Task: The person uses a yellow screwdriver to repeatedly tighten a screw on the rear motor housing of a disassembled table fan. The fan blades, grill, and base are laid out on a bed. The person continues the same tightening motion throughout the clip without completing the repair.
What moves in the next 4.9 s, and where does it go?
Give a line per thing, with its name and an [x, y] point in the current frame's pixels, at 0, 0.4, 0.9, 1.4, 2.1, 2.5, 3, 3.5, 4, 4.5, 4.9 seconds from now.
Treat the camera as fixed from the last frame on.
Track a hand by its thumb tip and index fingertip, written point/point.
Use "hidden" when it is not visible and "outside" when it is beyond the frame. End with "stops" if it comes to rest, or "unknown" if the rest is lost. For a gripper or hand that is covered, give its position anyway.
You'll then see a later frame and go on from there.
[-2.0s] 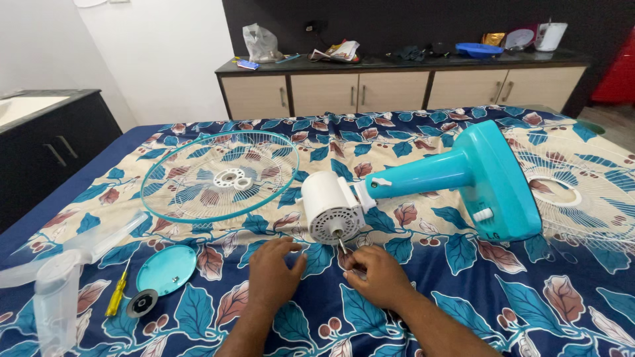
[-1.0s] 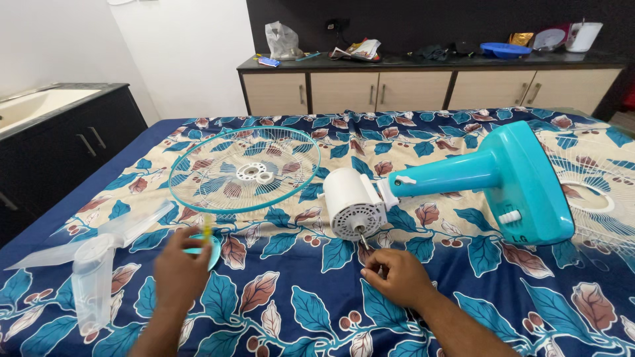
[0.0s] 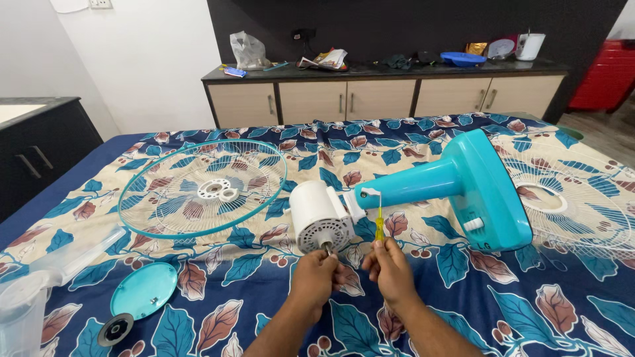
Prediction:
yellow screwdriver: [380, 227] [362, 232] [338, 247] [331, 261] [331, 267] [331, 267] [336, 265] stops
left hand: [335, 253]/[341, 264] [326, 240]/[329, 255] [346, 281]/[330, 263] [344, 292]/[336, 260] [346, 290]/[334, 261] [346, 286]/[335, 260] [331, 266]/[321, 262] [317, 248]/[322, 257] [323, 242]/[327, 250] [322, 242]/[326, 254] [322, 242]/[326, 256]
right hand: [378, 241]/[369, 247] [364, 250]/[356, 254] [345, 262]/[345, 258] [341, 265]/[331, 265] [343, 267]/[329, 266] [342, 263]/[330, 266] [341, 257]/[330, 267] stops

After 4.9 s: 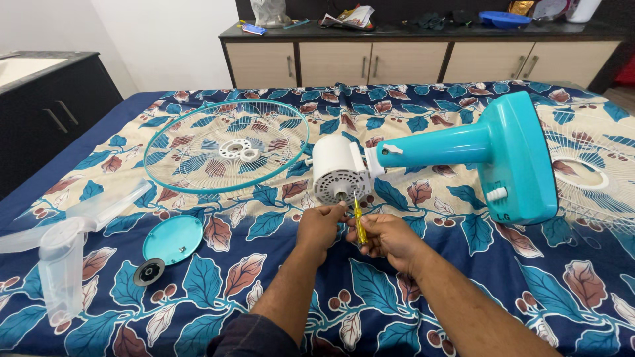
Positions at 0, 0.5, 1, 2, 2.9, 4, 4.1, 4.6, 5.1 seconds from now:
left hand: [345, 203]/[348, 217] [344, 204]/[347, 215] [343, 205]/[348, 215] [371, 247]/[354, 233] [371, 247]/[361, 234] [365, 233]/[353, 233] [357, 224]/[353, 232] [372, 236]/[373, 241] [361, 234]/[366, 243]

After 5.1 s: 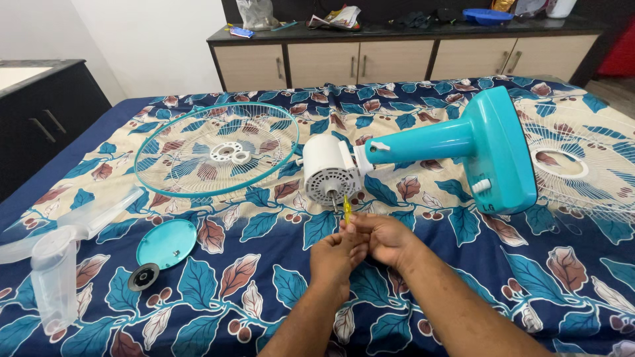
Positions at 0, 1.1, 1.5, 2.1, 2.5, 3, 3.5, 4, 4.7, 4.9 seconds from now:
left hand: [352, 227]/[358, 235] [350, 227]/[361, 228] [354, 224]/[361, 227] [361, 224]/[362, 230] [337, 220]/[330, 218] [335, 223]/[336, 205] [336, 225]/[336, 205] [336, 227]/[336, 204] [352, 240]/[339, 221] [352, 239]/[337, 220]

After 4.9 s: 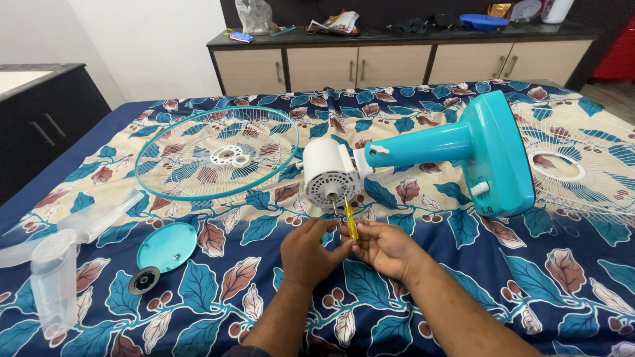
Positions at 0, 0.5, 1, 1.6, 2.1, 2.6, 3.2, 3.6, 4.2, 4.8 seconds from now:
yellow screwdriver: [350, 220] [349, 221] [349, 220] [348, 219] [348, 220] [357, 218] [371, 200] [366, 193] [359, 184] [373, 178]
left hand: [352, 243]/[337, 224] [351, 244]/[335, 218] [350, 244]/[335, 219] [354, 243]/[334, 221] [354, 244]/[333, 221] [352, 244]/[336, 221] [342, 230]/[330, 223] [341, 229]/[331, 223] [337, 206]/[335, 213] [338, 206]/[341, 213]
right hand: [362, 223]/[349, 225] [360, 226]/[348, 228] [358, 224]/[346, 226] [351, 220]/[344, 222] [358, 223]/[346, 224] [360, 222]/[356, 220] [367, 202]/[369, 193] [366, 199]/[364, 191] [357, 194]/[357, 188] [366, 188]/[363, 180]

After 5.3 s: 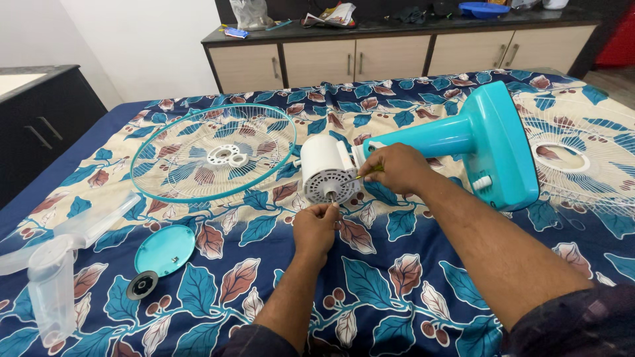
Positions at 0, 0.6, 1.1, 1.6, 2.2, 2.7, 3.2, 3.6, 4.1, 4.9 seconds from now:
yellow screwdriver: [372, 171] [359, 204] [351, 216] stops
left hand: [338, 205]/[341, 211] [335, 206]/[339, 210] [355, 232]/[342, 213] [358, 239]/[346, 216] [363, 247]/[345, 216] [363, 243]/[319, 197] [362, 244]/[321, 197] [364, 246]/[323, 198] stops
right hand: [367, 182]/[363, 176] [365, 206]/[364, 206] [351, 210]/[343, 216] [352, 209]/[340, 217] [353, 207]/[342, 215] [355, 214]/[346, 215] [363, 218]/[350, 217] [359, 219]/[347, 216] [356, 213]/[349, 211] [362, 215]/[349, 216]

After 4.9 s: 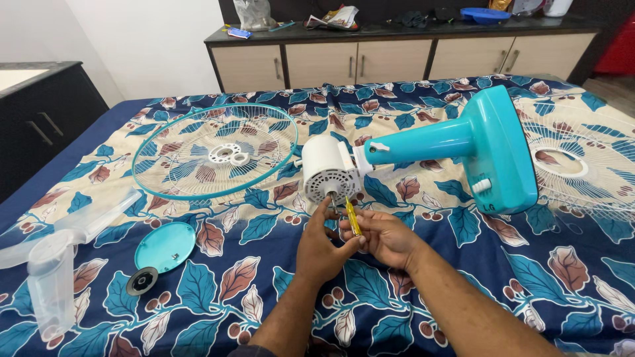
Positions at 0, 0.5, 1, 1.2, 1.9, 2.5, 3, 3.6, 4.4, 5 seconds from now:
yellow screwdriver: [351, 216] [353, 216] [344, 220] [344, 220] [343, 220] [342, 226] [339, 222] stops
left hand: [362, 242]/[328, 197] [364, 249]/[324, 197] [362, 247]/[323, 197] [361, 247]/[323, 198] [360, 246]/[324, 197] [357, 246]/[324, 215] [355, 245]/[334, 252] [340, 230]/[352, 241] [350, 237]/[342, 239] [344, 230]/[351, 238]
right hand: [362, 214]/[349, 215] [351, 218]/[349, 219] [344, 224]/[341, 227] [343, 224]/[341, 228] [344, 225]/[340, 227] [347, 226]/[338, 228] [341, 226]/[338, 227] [344, 221]/[335, 230] [337, 219]/[335, 228] [342, 220]/[340, 221]

